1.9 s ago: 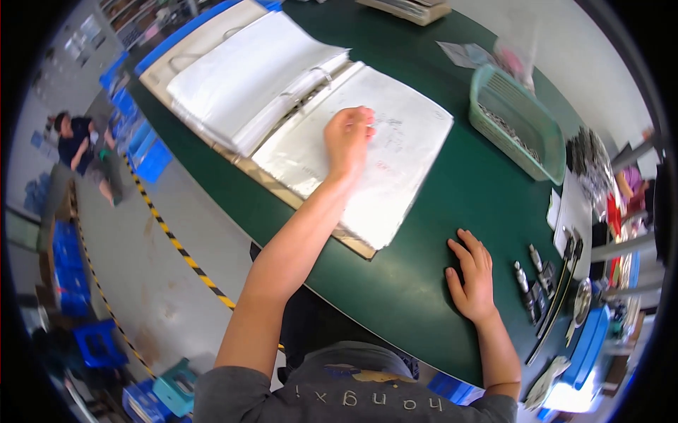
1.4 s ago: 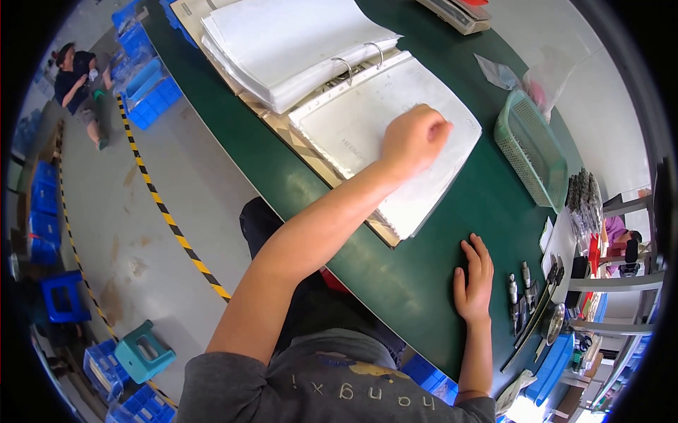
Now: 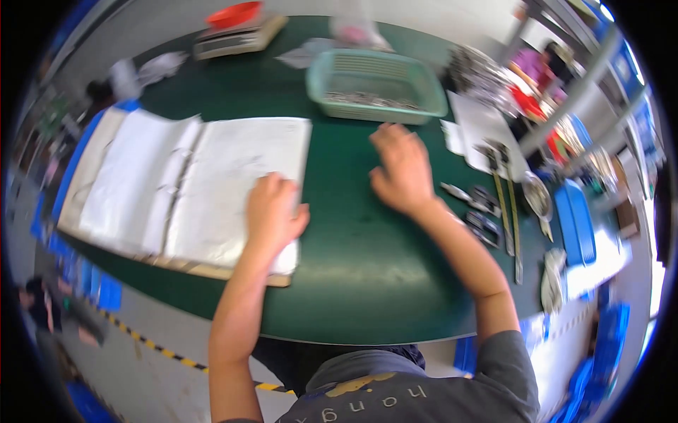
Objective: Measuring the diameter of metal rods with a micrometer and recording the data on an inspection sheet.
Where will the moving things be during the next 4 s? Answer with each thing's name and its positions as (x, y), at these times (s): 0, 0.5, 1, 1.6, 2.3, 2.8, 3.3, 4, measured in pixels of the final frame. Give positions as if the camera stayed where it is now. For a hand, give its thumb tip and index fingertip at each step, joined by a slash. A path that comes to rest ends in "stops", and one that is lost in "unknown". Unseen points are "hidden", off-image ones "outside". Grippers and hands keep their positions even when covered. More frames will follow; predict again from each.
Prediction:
green plastic basket of metal rods: (376, 87) (379, 82) (380, 91) (382, 105) (386, 103) (385, 105) (383, 106) (382, 112)
right hand: (382, 169)/(378, 136) (376, 130)/(374, 104) (369, 147)/(369, 117) (369, 169)/(369, 139) (369, 170)/(375, 152) (373, 169)/(375, 158) (373, 170)/(373, 159) (371, 172)/(372, 165)

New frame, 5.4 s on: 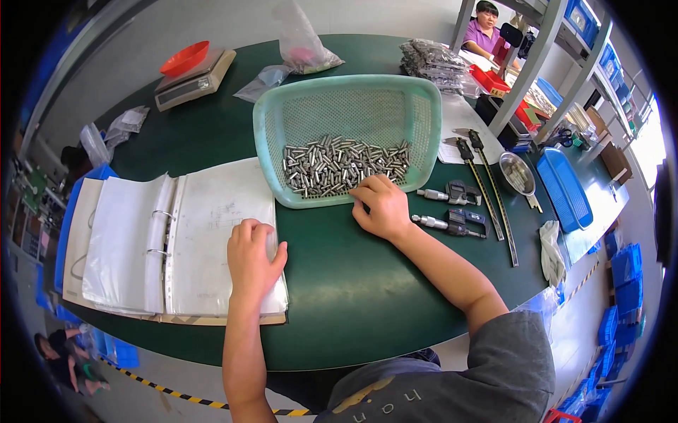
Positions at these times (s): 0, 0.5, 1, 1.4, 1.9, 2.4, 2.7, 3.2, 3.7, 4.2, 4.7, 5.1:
grey micrometer: (453, 194) (453, 194) (453, 194) (448, 190) (462, 167) (453, 175) stops
black digital micrometer: (456, 223) (456, 223) (456, 223) (456, 223) (456, 223) (456, 223) (454, 223) (457, 223) (459, 222) (452, 228) (449, 240) (443, 240)
left hand: (280, 245)/(270, 233) (280, 245)/(269, 233) (275, 244)/(265, 232) (273, 244)/(263, 231) (274, 243)/(264, 232) (274, 244)/(264, 232) (275, 243)/(265, 232) (321, 255)/(310, 246) (329, 259)/(317, 250) (327, 256)/(316, 248) (339, 164)/(333, 154) (350, 176)/(346, 167)
right hand: (359, 202)/(355, 194) (345, 223)/(360, 226) (422, 263)/(435, 265) (448, 203)/(449, 178) (456, 181)/(471, 170) (468, 180)/(477, 179) (468, 211)/(472, 201) (467, 220)/(467, 201) (475, 220)/(472, 208) (472, 230)/(475, 214) (455, 252)/(450, 230) (439, 258)/(441, 229)

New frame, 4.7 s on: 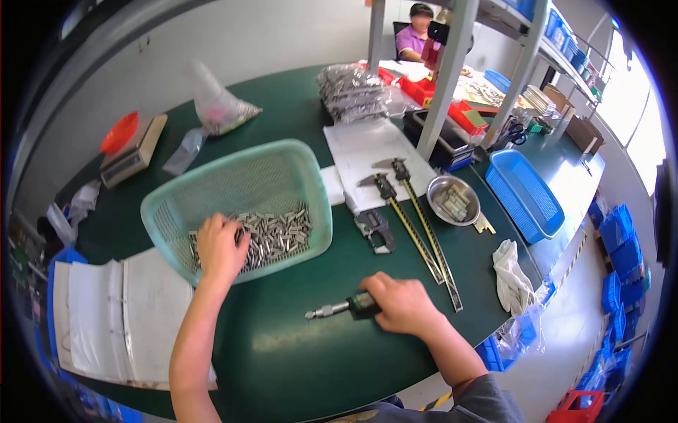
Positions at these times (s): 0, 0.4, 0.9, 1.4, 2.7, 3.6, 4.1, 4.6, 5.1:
black digital micrometer: (361, 304) (361, 299) (350, 286) (297, 318) (324, 325) (324, 326) (323, 327) (321, 327) (318, 325)
small metal rod: hidden (252, 241) (272, 300) hidden (290, 354) (291, 354) (290, 353) stops
left hand: (246, 236)/(238, 227) (254, 248)/(248, 240) (266, 300)/(267, 296) (265, 308)/(273, 300) (281, 346)/(291, 346) (282, 349)/(292, 348) unknown
right hand: (380, 308)/(368, 288) (362, 317)/(360, 287) (361, 291)/(362, 272) (332, 296)/(299, 287) (361, 277)/(307, 317) (359, 277)/(304, 318) (359, 280)/(304, 318) (354, 287)/(303, 319) (348, 282)/(301, 314)

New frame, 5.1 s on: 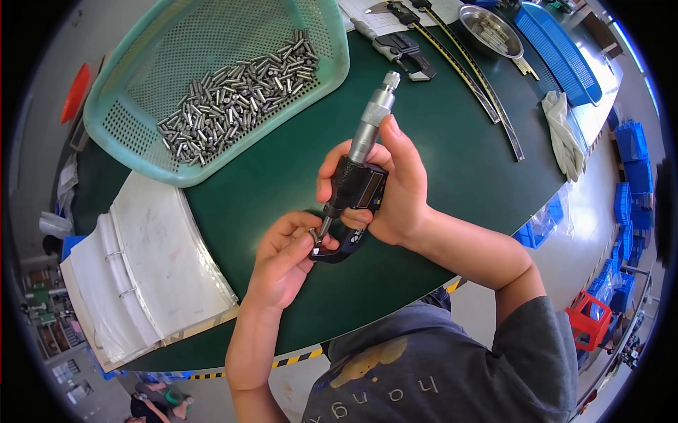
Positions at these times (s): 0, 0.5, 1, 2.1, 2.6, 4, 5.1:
black digital micrometer: (356, 185) (359, 186) (358, 186) (356, 186) (352, 186) (351, 182) (334, 179)
left hand: (305, 237)/(319, 220) (305, 238)/(318, 230) (306, 238)/(323, 227) (306, 238)/(319, 232) (304, 242)/(317, 225) (326, 243)/(314, 217) (202, 120)/(196, 108)
right hand: (392, 110)/(328, 173) (389, 111)/(330, 172) (391, 110)/(332, 175) (386, 111)/(326, 172) (379, 110)/(323, 174) (380, 110)/(324, 169) (347, 108)/(305, 175)

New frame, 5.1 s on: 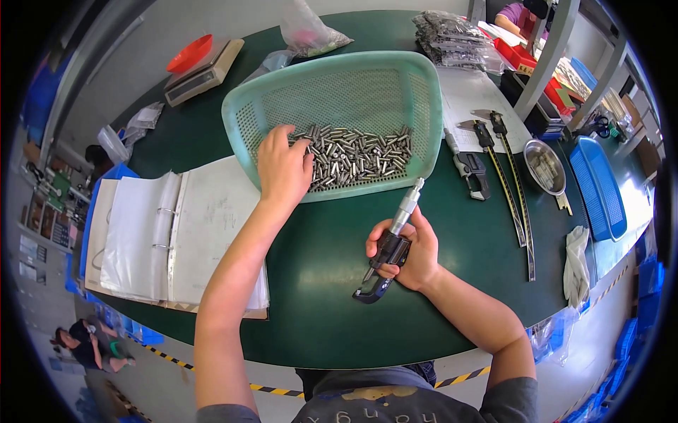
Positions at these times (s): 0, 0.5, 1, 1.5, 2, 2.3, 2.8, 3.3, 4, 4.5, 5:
small metal rod: hidden hidden hidden hidden hidden (345, 166) (357, 279) (362, 283) (360, 286) (352, 281) (363, 296)
left hand: (306, 156)/(305, 144) (305, 172)/(302, 167) (374, 209)/(381, 198) (364, 183)/(365, 178) (339, 161)/(339, 155) (342, 168)/(340, 163) (346, 274)/(352, 270) (353, 277)/(360, 272) (353, 280)/(362, 275) (345, 277)/(355, 271) (355, 293)/(364, 285)
right hand: (420, 201)/(373, 237) (420, 200)/(376, 236) (416, 204)/(370, 243) (415, 204)/(368, 242) (412, 205)/(365, 242) (416, 203)/(366, 241) (429, 198)/(385, 232) (430, 200)/(387, 234) (434, 202)/(383, 240) (434, 201)/(378, 235) (438, 201)/(381, 243)

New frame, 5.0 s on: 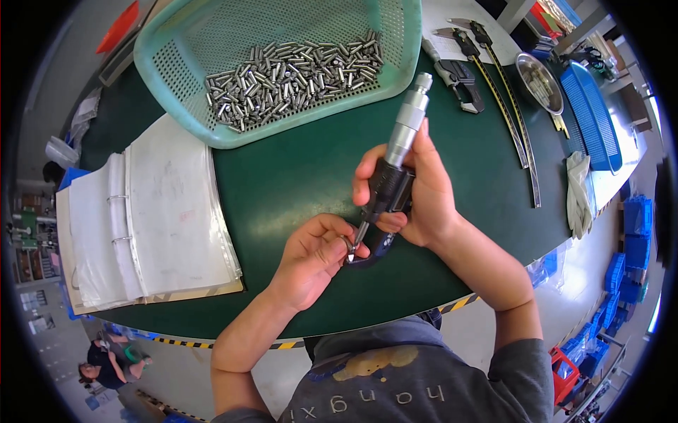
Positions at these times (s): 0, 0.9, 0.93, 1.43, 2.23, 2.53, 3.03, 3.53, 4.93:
black digital micrometer: (389, 187) (407, 206) (407, 206) (402, 205) (397, 201) (399, 204) (397, 205) (390, 201) (410, 193)
small metal rod: (349, 245) (356, 258) (356, 257) (351, 254) (351, 259) (352, 260) (352, 256) (344, 252) hidden
left hand: (338, 244)/(347, 231) (347, 258)/(355, 245) (347, 258)/(355, 246) (340, 255)/(356, 240) (337, 255)/(349, 249) (338, 255)/(351, 247) (341, 253)/(355, 241) (333, 248)/(347, 241) (362, 235)/(373, 224)
right hand: (429, 113)/(360, 174) (456, 138)/(381, 192) (457, 138)/(381, 192) (455, 138)/(373, 193) (443, 134)/(373, 185) (436, 135)/(369, 187) (438, 135)/(372, 193) (431, 134)/(364, 185) (455, 132)/(403, 174)

